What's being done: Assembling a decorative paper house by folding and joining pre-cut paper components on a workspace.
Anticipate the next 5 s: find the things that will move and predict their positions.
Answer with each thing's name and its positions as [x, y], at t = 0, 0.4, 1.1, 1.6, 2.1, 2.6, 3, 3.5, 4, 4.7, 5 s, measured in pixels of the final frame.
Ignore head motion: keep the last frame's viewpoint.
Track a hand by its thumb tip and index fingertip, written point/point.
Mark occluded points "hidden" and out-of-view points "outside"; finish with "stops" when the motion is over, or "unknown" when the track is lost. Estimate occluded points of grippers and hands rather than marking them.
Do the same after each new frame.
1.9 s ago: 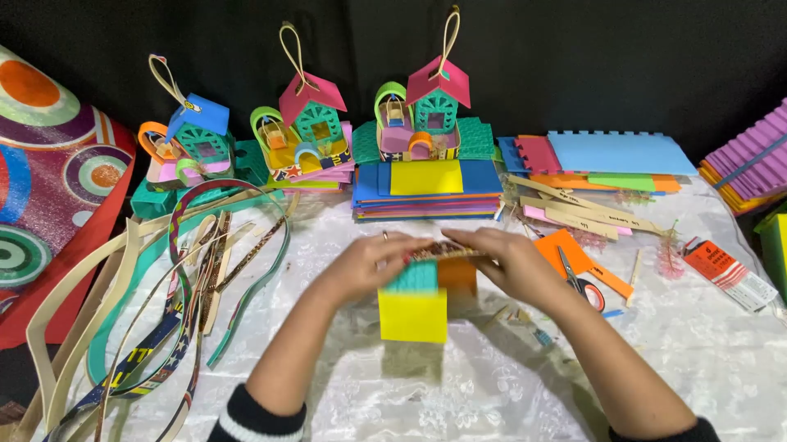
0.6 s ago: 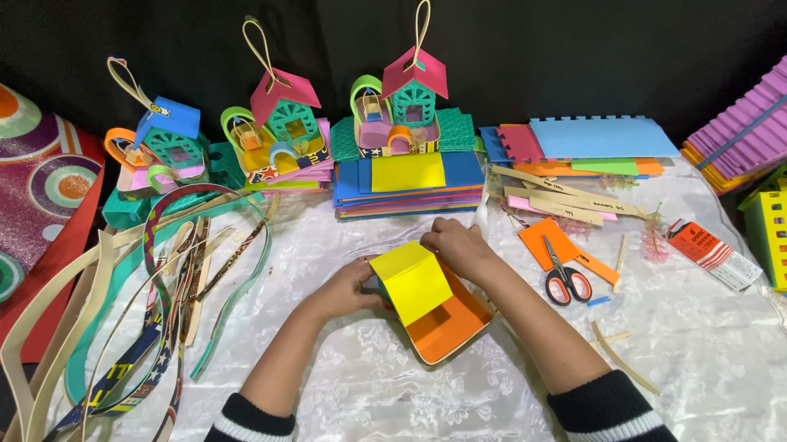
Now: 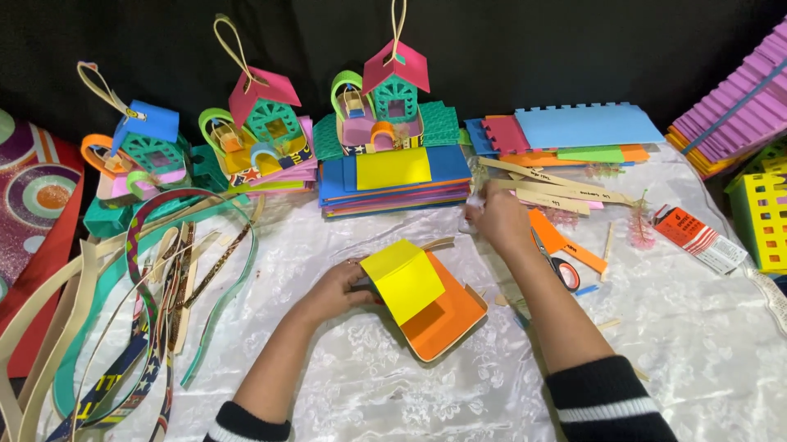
craft house with yellow roof and orange base: [418, 296] [418, 296] [419, 297] [423, 295] [419, 290] [399, 292] [400, 293] [400, 295] [399, 297] [400, 299] [395, 294]
short beige strip with leopard-print side: [438, 243] [439, 243] [438, 243] [432, 246] [426, 249] [420, 252] [421, 252] [424, 254] stops
small white glue bottle: [473, 221] [479, 237] [483, 235] stops
left hand: [377, 300]/[382, 277] [379, 299]/[382, 277] [379, 298]/[378, 279] [387, 322]/[384, 262] [404, 317]/[376, 249] [375, 315]/[364, 246] [375, 319]/[366, 249] [382, 320]/[372, 251] [383, 322]/[375, 252] [383, 326]/[372, 254] [378, 316]/[374, 246]
right hand: [465, 213]/[482, 202] [474, 224]/[485, 213] [471, 268]/[478, 255] [426, 265]/[413, 252] [429, 271]/[414, 261] [436, 250]/[425, 248] [432, 264]/[428, 255] [436, 264]/[435, 259] [445, 259]/[441, 258] [434, 274]/[436, 270] [431, 278]/[428, 250]

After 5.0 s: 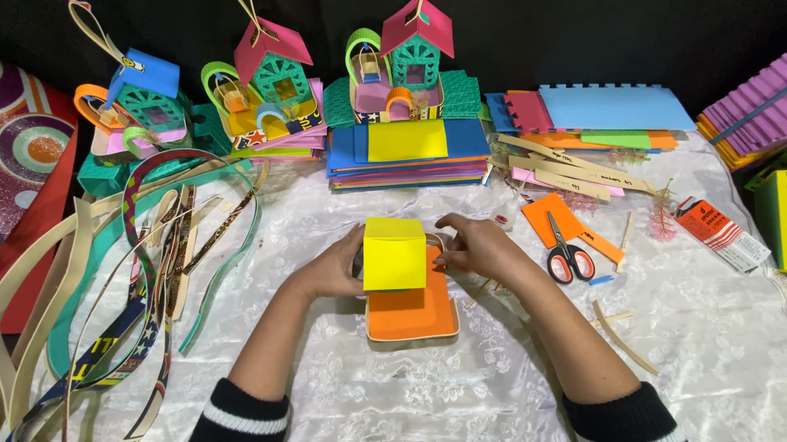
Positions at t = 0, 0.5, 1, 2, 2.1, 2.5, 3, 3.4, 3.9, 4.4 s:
craft house with yellow roof and orange base: [403, 275] [387, 241] [387, 227] [402, 199] stops
short beige strip with leopard-print side: [438, 242] [440, 251] [438, 253] [437, 230] stops
left hand: [386, 297]/[384, 224] [350, 241]/[354, 196] [380, 304]/[381, 295] [382, 261]/[383, 244] [381, 260]/[383, 244] [376, 255]/[377, 248] [376, 254]/[376, 249] [377, 257]/[378, 248] stops
right hand: [443, 261]/[440, 232] [432, 250]/[426, 225] [445, 278]/[429, 230] [433, 242]/[440, 237] [434, 241]/[439, 238] [431, 247]/[436, 242] [433, 254]/[437, 248] [429, 244]/[434, 240] stops

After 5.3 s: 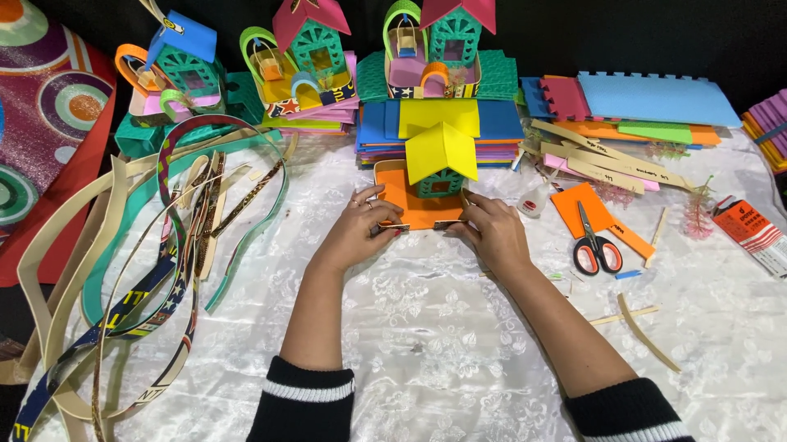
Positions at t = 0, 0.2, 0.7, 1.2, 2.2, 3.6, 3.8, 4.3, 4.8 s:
left hand: [395, 234]/[397, 225] [405, 238]/[408, 222] [407, 235]/[407, 221] [407, 236]/[407, 225] [408, 243]/[410, 216] [427, 229]/[427, 226] [429, 229]/[428, 222] [414, 234]/[422, 209] [424, 229]/[425, 224]

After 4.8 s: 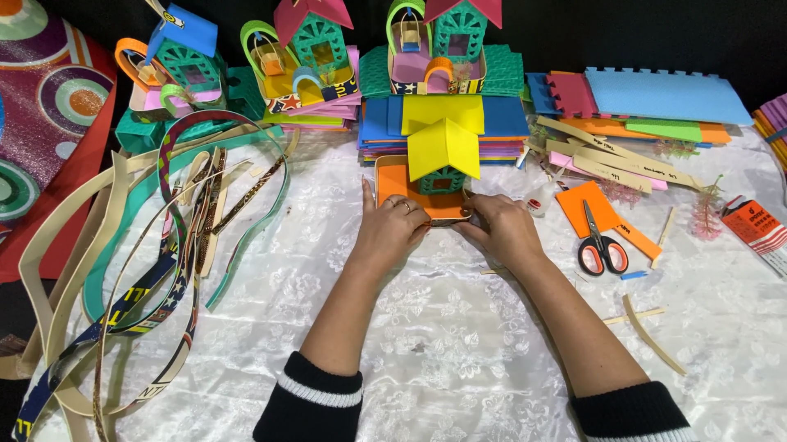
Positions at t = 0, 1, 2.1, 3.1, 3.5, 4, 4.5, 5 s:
craft house with yellow roof and orange base: [433, 172] [433, 172] [382, 188] [377, 188] [381, 212] [381, 212] [325, 207] [440, 183]
short beige strip with leopard-print side: [466, 211] [463, 219] [436, 195] [480, 243] [465, 257] [387, 251] [280, 241] [390, 245]
left hand: [428, 228]/[428, 222] [428, 230]/[428, 220] [404, 216]/[385, 192] [339, 218]/[283, 217] [477, 268]/[441, 218] [384, 261]/[387, 247] [344, 214]/[255, 221] [420, 237]/[396, 242]
right hand: [461, 227]/[466, 207] [459, 197]/[463, 189] [429, 211]/[441, 198] [482, 209]/[489, 203] [473, 224]/[478, 219] [541, 197]/[589, 182] [524, 202]/[537, 191] [515, 201]/[526, 189]

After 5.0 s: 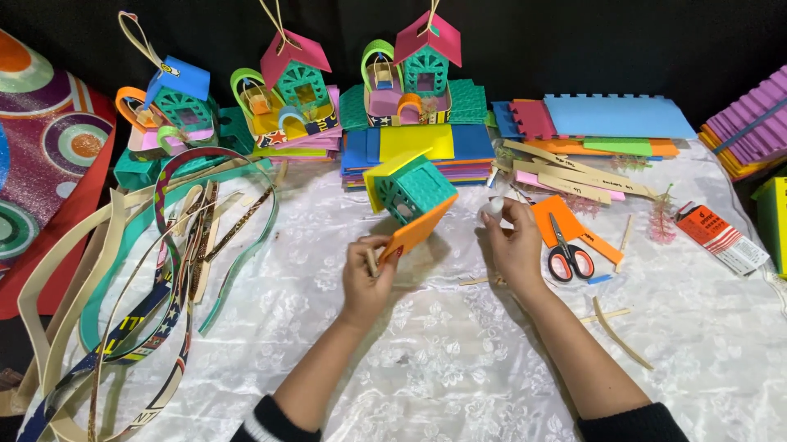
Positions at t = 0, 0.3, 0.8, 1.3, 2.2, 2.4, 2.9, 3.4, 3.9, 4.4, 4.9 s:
craft house with yellow roof and orange base: [413, 201] [415, 207] [409, 199] [438, 258] [438, 258] [438, 258] [438, 258] [438, 258] [447, 254] [435, 217] [428, 222]
short beige strip with leopard-print side: [371, 262] [390, 258] [373, 260] [368, 251] [395, 282] [391, 281] [391, 273] [400, 262] [468, 269] [437, 206] [418, 272]
small white glue bottle: [494, 209] [475, 213] [492, 211] [490, 211] [477, 209] [474, 208] [476, 204] [485, 191] [494, 174] [498, 175] [515, 212]
left hand: [399, 253]/[377, 258] [400, 267]/[390, 251] [393, 247]/[377, 260] [374, 243]/[399, 237] [388, 261]/[396, 246] [386, 261]/[395, 245] [389, 252]/[401, 240] [402, 239]/[412, 228] [456, 277]/[466, 273] [429, 212]/[435, 203] [420, 256]/[422, 237]
right hand: [485, 215]/[495, 204] [472, 223]/[472, 209] [502, 216]/[488, 197] [490, 217]/[487, 195] [485, 206]/[468, 203] [481, 205]/[465, 201] [487, 207]/[466, 199] [498, 195]/[481, 192] [495, 184]/[499, 162] [495, 188]/[497, 167] [526, 215]/[513, 198]

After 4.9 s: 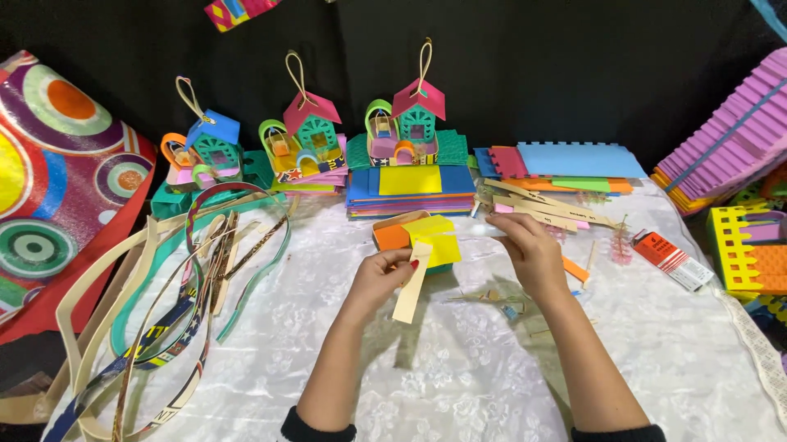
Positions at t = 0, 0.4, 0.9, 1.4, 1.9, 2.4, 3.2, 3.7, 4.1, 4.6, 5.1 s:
right hand: [499, 234]/[488, 219] [502, 229]/[489, 226] [496, 225]/[483, 222] [494, 224]/[479, 222] [498, 222]/[484, 220] [506, 223]/[490, 222] [514, 227]/[497, 224] [515, 231]/[499, 227] [511, 236]/[496, 234] [500, 233]/[487, 231] [504, 231]/[492, 226]

